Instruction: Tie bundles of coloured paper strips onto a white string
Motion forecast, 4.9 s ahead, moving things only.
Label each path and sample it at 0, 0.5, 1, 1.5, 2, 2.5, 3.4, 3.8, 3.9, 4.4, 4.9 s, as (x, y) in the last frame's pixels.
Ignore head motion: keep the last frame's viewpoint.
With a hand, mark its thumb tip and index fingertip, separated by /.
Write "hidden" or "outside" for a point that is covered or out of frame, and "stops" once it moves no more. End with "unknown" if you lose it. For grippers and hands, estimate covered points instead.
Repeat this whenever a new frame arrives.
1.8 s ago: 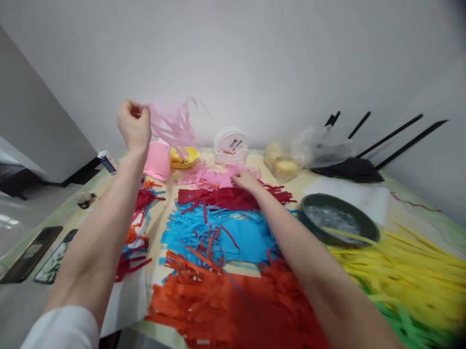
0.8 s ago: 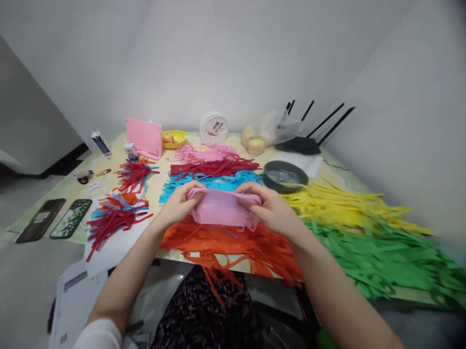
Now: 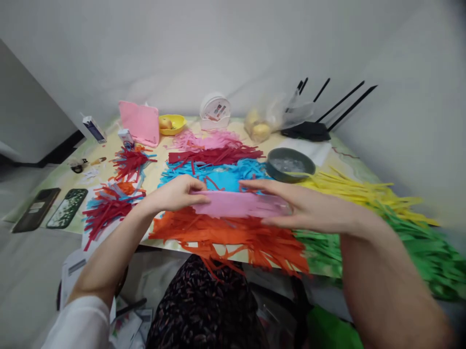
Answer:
pink fringed paper bundle: (234, 205) (221, 206) (220, 210) (225, 207) (229, 206) (226, 202) (226, 202) (224, 203) (222, 202) (226, 203) (225, 210)
left hand: (214, 202)/(201, 207) (212, 198)/(195, 206) (208, 205)/(195, 210) (207, 198)/(209, 200) (204, 205)/(214, 209) (213, 206)/(211, 190) (208, 199)/(216, 197) (209, 200)/(210, 199) (210, 201)/(211, 197) (212, 201)/(216, 199) (209, 208)/(212, 213)
right hand: (254, 214)/(234, 189) (230, 204)/(245, 210) (233, 209)/(248, 211) (242, 205)/(244, 208) (253, 205)/(250, 212) (243, 205)/(240, 199) (243, 204)/(240, 201) (241, 205)/(239, 213) (241, 206)/(236, 208) (241, 203)/(236, 201) (248, 213)/(239, 217)

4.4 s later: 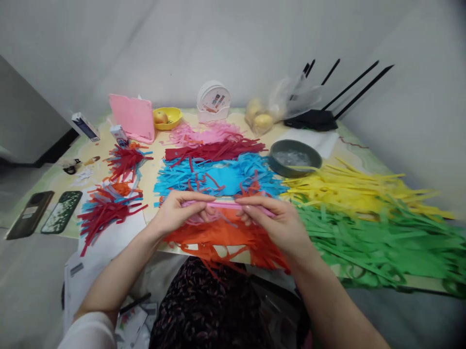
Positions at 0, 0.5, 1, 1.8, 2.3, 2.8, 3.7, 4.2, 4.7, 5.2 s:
pink fringed paper bundle: (226, 207) (225, 215) (223, 210) (246, 168) (196, 173) (197, 177) (208, 216) (210, 224) (210, 222) (201, 225)
left hand: (209, 206)/(215, 202) (207, 214)/(211, 218) (206, 207)/(212, 209) (216, 169)/(219, 167) (181, 147)/(184, 149) (192, 152)/(191, 148) (207, 204)/(209, 205) (211, 206)/(211, 207) (213, 211)/(215, 207) (207, 207)/(208, 207)
right hand: (242, 207)/(236, 204) (250, 218)/(240, 224) (235, 215)/(222, 205) (219, 172)/(215, 168) (276, 154)/(278, 152) (279, 156)/(280, 156) (214, 201)/(213, 201) (214, 205)/(211, 205) (215, 206)/(214, 209) (213, 205)/(215, 209)

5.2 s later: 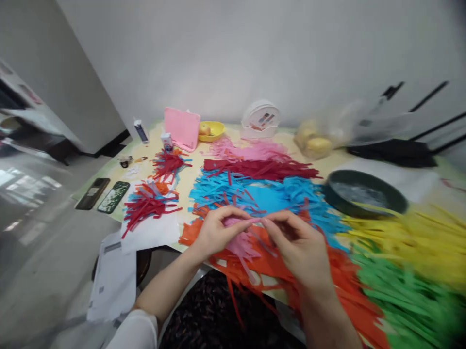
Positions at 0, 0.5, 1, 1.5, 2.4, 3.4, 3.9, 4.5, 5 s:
pink fringed paper bundle: (242, 238) (167, 181) (155, 170) (165, 168) stops
pink fringed paper bundle: hidden hidden hidden (253, 144) (257, 147) (256, 143) (254, 128) (203, 63) (253, 175)
left hand: (253, 221)/(253, 221) (163, 168)/(169, 164) (179, 167)/(180, 170) (246, 154)/(247, 154) (250, 154)/(247, 155) (247, 144)/(247, 147) (245, 113)/(244, 112) (185, 54)/(185, 55) (234, 188)/(236, 189)
right hand: (261, 220)/(260, 225) (247, 209)/(244, 209) (270, 165)/(269, 169) (257, 159)/(254, 157) (263, 153)/(265, 157) (261, 146)/(260, 147) (248, 154)/(249, 152) (255, 149)/(251, 146) (248, 196)/(260, 171)

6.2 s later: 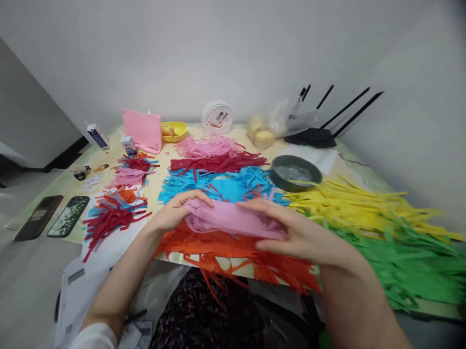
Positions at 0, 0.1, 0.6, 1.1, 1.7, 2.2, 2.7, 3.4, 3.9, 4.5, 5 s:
pink fringed paper bundle: (229, 218) (232, 219) (227, 223) (230, 217) (233, 215) (230, 216) (235, 213) (235, 209) stops
left hand: (204, 205)/(211, 207) (207, 211)/(213, 216) (220, 222)/(219, 216) (223, 214)/(206, 218) (220, 213)/(207, 217) (217, 214)/(206, 218) (223, 210)/(220, 210) (215, 209)/(217, 216) (220, 211)/(221, 198) (218, 206)/(222, 205) (219, 209)/(217, 208)
right hand: (253, 234)/(235, 205) (251, 228)/(231, 198) (233, 221)/(246, 227) (239, 218)/(245, 218) (243, 221)/(250, 221) (240, 215)/(254, 223) (252, 213)/(250, 215) (257, 210)/(250, 216) (248, 210)/(245, 209) (248, 209)/(242, 207) (244, 211)/(239, 205)

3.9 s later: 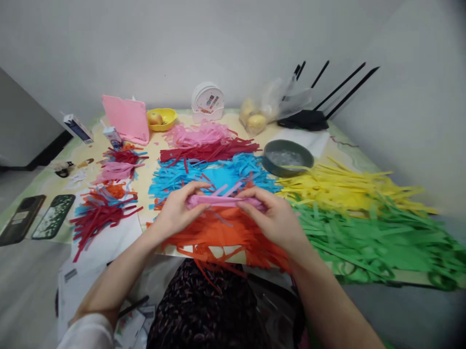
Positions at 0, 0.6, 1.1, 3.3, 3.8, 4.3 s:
pink fringed paper bundle: (222, 202) (222, 202) (221, 203) (183, 220) (215, 214) (215, 205)
left hand: (210, 204)/(211, 191) (206, 200)/(211, 199) (208, 203)/(206, 202) (190, 214)/(194, 219) (207, 212)/(211, 216) (203, 204)/(213, 204)

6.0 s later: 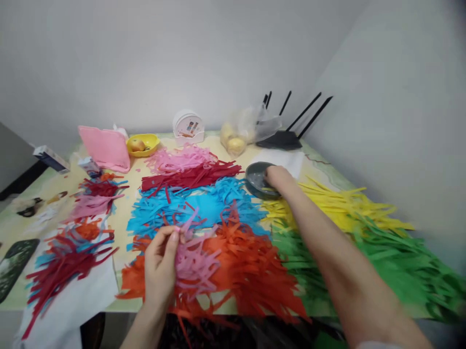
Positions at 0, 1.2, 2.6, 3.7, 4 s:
pink fringed paper bundle: (193, 260) (175, 296) (176, 301) (175, 271) (149, 294)
left hand: (177, 231)/(181, 234) (172, 268)/(176, 268) (179, 261)/(177, 262) (175, 258)/(179, 251) (126, 275)/(140, 270)
right hand: (261, 175)/(264, 173) (182, 264)/(182, 274) (179, 253)/(181, 262) (183, 249)/(186, 255) (162, 272)/(163, 267)

